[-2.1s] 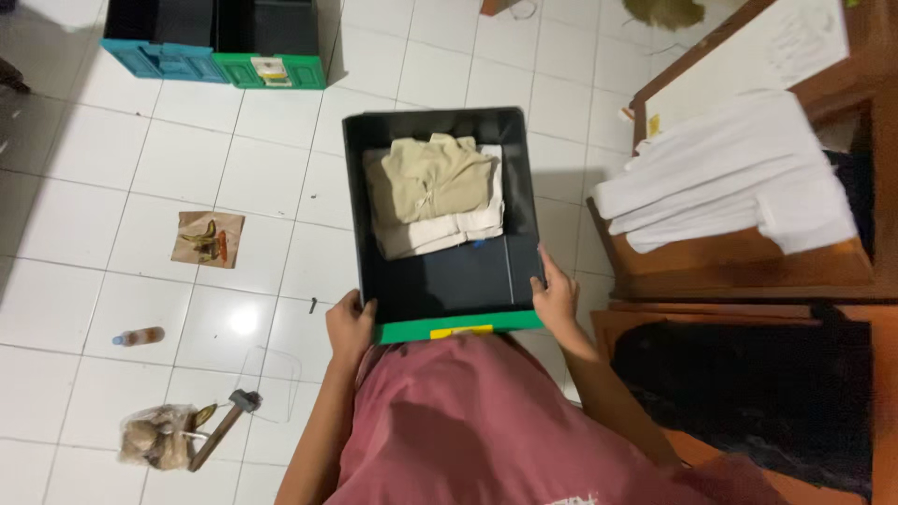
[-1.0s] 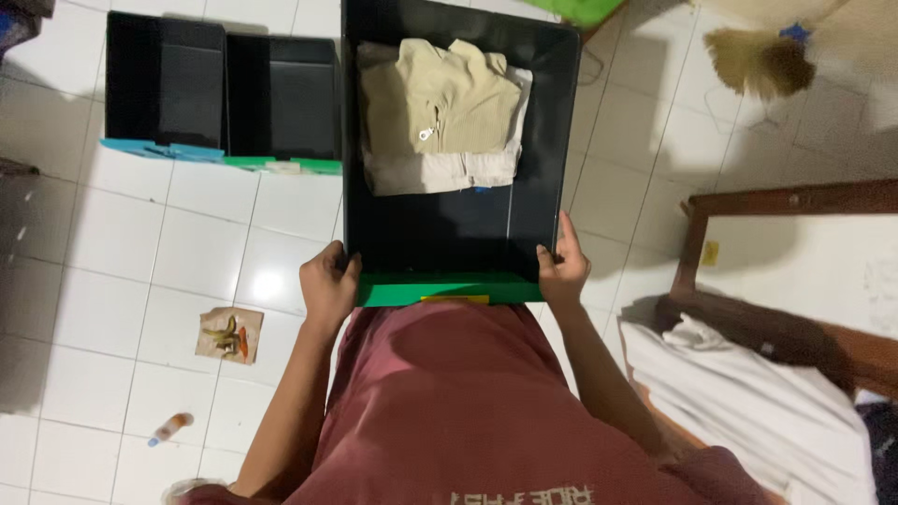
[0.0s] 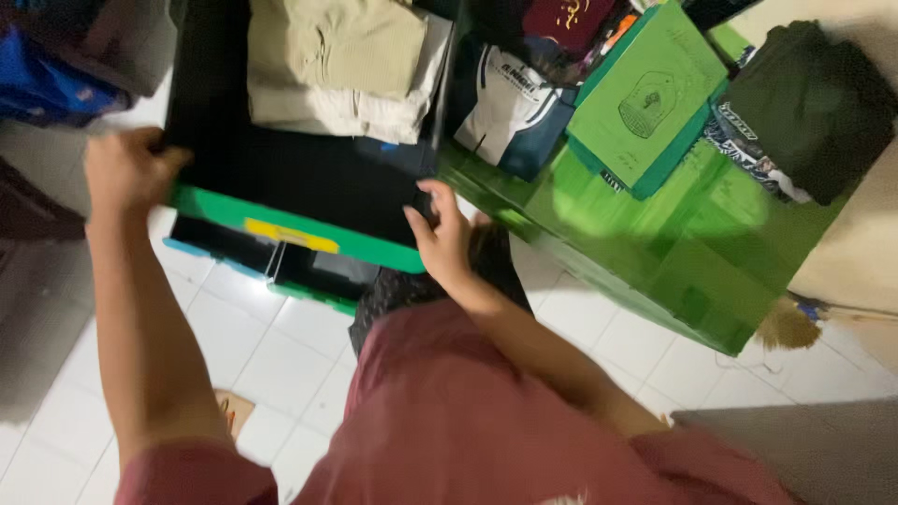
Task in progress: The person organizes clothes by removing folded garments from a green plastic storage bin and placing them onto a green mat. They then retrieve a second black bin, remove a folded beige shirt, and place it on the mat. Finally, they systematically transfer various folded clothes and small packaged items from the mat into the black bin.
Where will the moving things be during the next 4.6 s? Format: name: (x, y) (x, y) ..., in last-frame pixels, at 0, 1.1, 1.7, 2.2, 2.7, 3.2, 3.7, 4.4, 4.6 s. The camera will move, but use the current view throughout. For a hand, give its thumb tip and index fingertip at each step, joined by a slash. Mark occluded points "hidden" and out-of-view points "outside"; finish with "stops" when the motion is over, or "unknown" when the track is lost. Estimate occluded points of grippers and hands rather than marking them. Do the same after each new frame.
black bin with green front and yellow label: (309, 119) (330, 27) (295, 13) (286, 15) outside outside outside outside outside
folded beige shirt: (337, 45) outside outside (504, 70) (509, 89) stops
folded white trousers: (344, 109) (344, 109) (344, 109) (344, 109) (344, 109) outside outside outside (533, 83)
left hand: (177, 151)/(157, 151) (165, 33)/(123, 12) (212, 69)/(136, 32) (195, 52)/(153, 17) (193, 29)/outside (212, 1)/outside (202, 6)/(208, 2) (179, 14)/outside (201, 25)/outside
right hand: (409, 202)/(422, 179) outside (625, 9)/outside (533, 104)/(538, 93) (491, 33)/(508, 13) (359, 50)/outside (359, 11)/outside outside (605, 127)/(608, 85)

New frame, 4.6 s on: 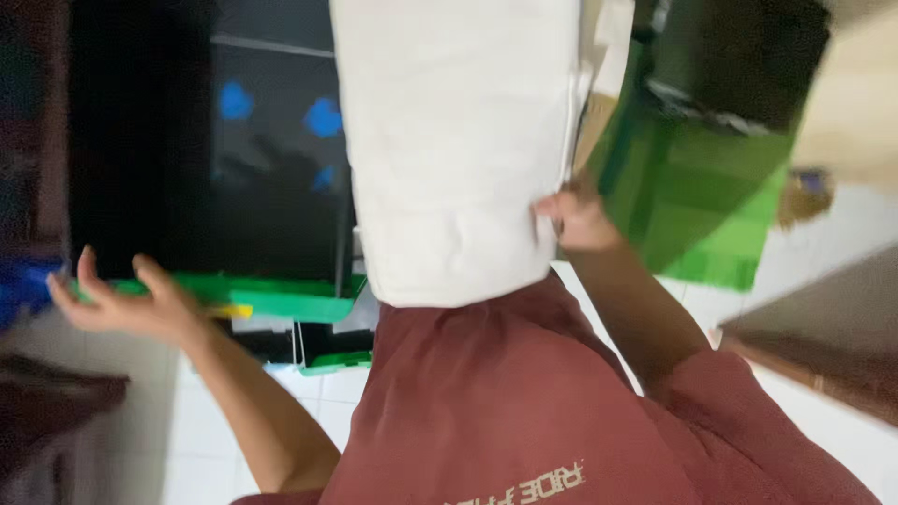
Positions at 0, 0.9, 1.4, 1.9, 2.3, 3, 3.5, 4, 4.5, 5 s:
black bin with green front and yellow label: (210, 154) (239, 147) (214, 209) (242, 285) (236, 482) (318, 496) (296, 449) (345, 410) (276, 424) (276, 424)
black bin with green front and white label: (337, 345) (337, 345) (337, 345) (337, 345) (337, 345) (337, 345) (337, 345) (337, 345) (310, 325) (308, 329)
folded white trousers: (460, 147) (686, 187) (670, 179) (670, 179) (670, 179) hidden hidden hidden hidden hidden
left hand: (146, 267)/(103, 258) (152, 264)/(53, 271) (201, 297)/(214, 283) (187, 358)/(198, 351) outside outside (341, 483)/(327, 485) (356, 459)/(358, 467) (329, 342)/(303, 353) (337, 365)/(308, 373)
right hand: (540, 209)/(527, 172) (694, 246)/(675, 205) (613, 194)/(608, 175) (402, 296)/(380, 298) (370, 309)/(337, 255) (393, 368)/(398, 359) (359, 369)/(363, 362) (379, 371)/(380, 364) (375, 241)/(368, 225) (387, 255)/(386, 252)

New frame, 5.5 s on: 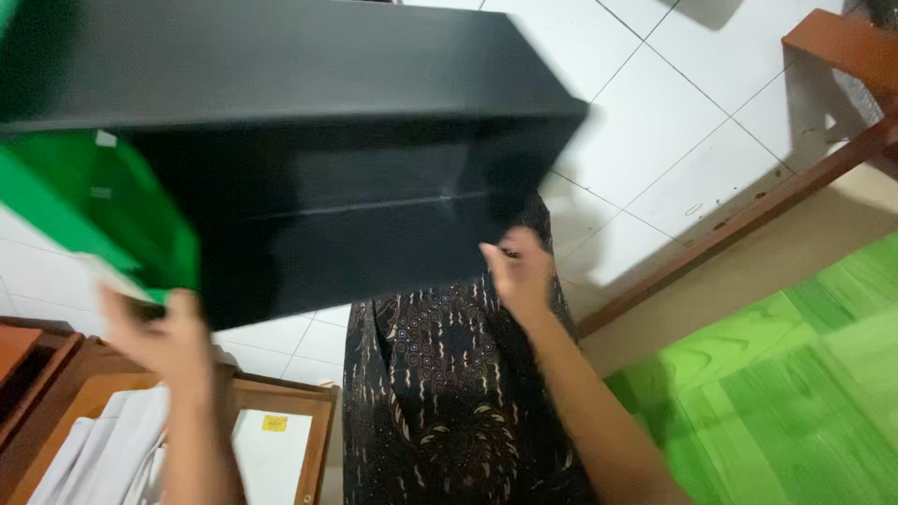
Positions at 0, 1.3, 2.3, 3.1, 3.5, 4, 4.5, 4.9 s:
black bin with green front and white label: (302, 161) (431, 112) (281, 40) stops
black bin with blue front: hidden hidden hidden (584, 41) (503, 153) (431, 149) (428, 148) (484, 199)
left hand: (178, 295)/(108, 267) (314, 128)/(275, 92) unknown
right hand: (486, 246)/(498, 248) (550, 159)/(582, 115) unknown

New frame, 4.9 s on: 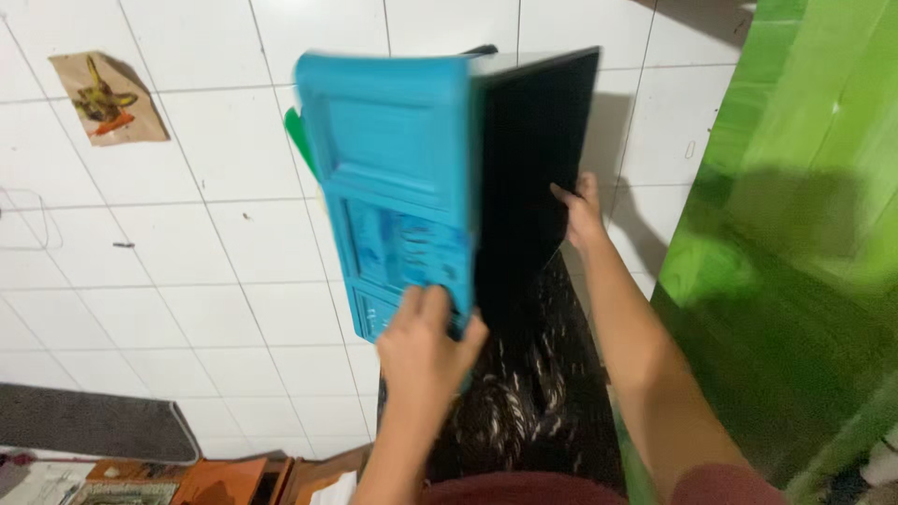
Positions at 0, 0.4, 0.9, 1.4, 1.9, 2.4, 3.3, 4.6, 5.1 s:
black bin with blue front: (449, 189) (494, 237) (558, 467) hidden outside outside outside outside outside
left hand: (472, 314)/(440, 315) (419, 366)/(374, 361) outside unknown
right hand: (553, 187)/(568, 175) (594, 278)/(615, 263) outside outside outside outside outside outside outside

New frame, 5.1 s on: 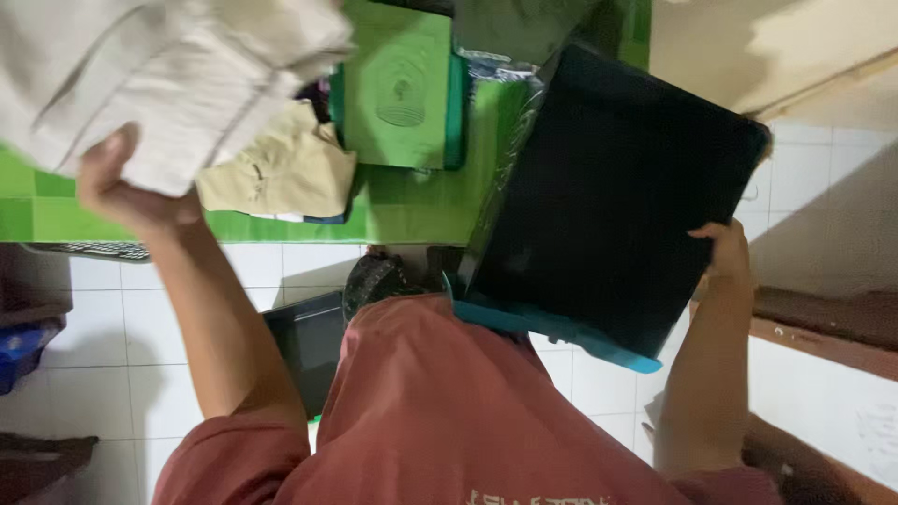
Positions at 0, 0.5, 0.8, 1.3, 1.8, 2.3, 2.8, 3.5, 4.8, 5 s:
black bin with blue front: (610, 210) (596, 185) (572, 173) (498, 140) (568, 135) (577, 149) (588, 173) stops
folded beige shirt: (281, 171) (281, 171) (281, 171) (281, 171) (262, 144) (257, 142) (246, 150) (137, 157) (146, 165) (146, 165)
folded white trousers: (168, 77) outside (8, 51) (29, 39) (25, 14) stops
light green booklet: (397, 87) (397, 87) (397, 87) (397, 87) (397, 87) (397, 87) (397, 87) (397, 87) (385, 98) (345, 160)
folded navy and white jersey: (302, 217) (302, 217) (302, 217) hidden hidden hidden hidden (210, 228) (198, 204) (198, 204)
left hand: (128, 149)/(120, 121) outside (58, 114)/(64, 103) (122, 93)/(143, 98) (221, 152)/(186, 142) (228, 151)/(212, 142) (208, 156)/(170, 141) (97, 165)/(47, 139) (341, 142)/(335, 130) (322, 154)/(324, 143)
right hand: (700, 227)/(697, 220) (677, 158)/(704, 127) (660, 156)/(698, 117) (482, 111)/(486, 79) (477, 128)/(464, 97) (478, 128)/(474, 78) (316, 162)/(310, 122) (315, 189)/(321, 176) (413, 133)/(424, 117) (383, 169)/(377, 155)

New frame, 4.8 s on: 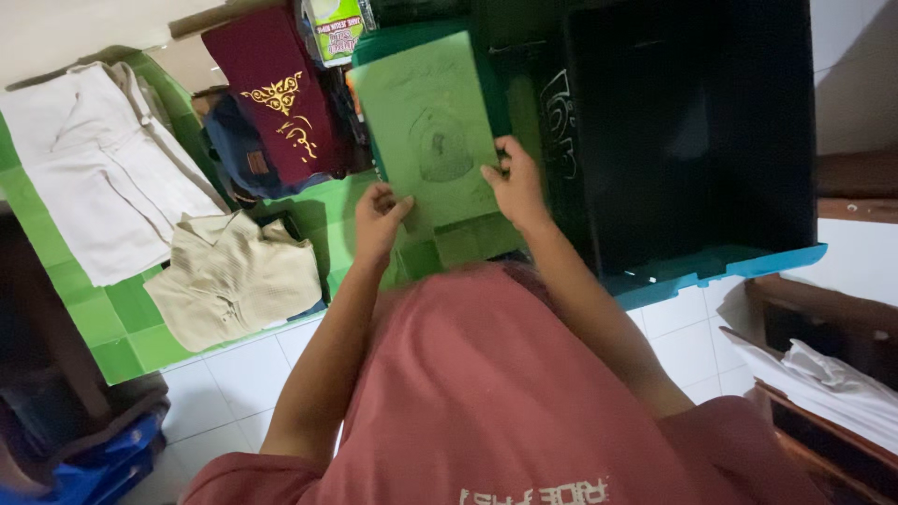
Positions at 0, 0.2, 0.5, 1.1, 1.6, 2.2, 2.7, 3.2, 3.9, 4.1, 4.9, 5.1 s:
light green booklet: (432, 133) (417, 213) (384, 246) (378, 246) (415, 197) (724, 136) (615, 136) (566, 120) (584, 123) (579, 123) (620, 110) (620, 110)
left hand: (408, 198)/(397, 186) (398, 219)/(394, 205) (377, 235)/(382, 225) (376, 233)/(376, 219) (394, 233)/(394, 228) (515, 204)/(521, 187) (582, 226)/(605, 212) (576, 228)/(606, 221) (620, 185)/(644, 188) (604, 203)/(624, 209) (645, 194)/(683, 178) (521, 194)/(536, 177)
right hand: (482, 168)/(488, 148) (469, 219)/(460, 207) (459, 240)/(445, 232) (442, 273)/(433, 257) (471, 224)/(481, 226) (761, 154)/(828, 135) (668, 168)/(671, 121) (602, 172)/(623, 130) (575, 241)/(597, 200) (574, 244)/(591, 207) (568, 228)/(598, 188) (571, 210)/(597, 176)

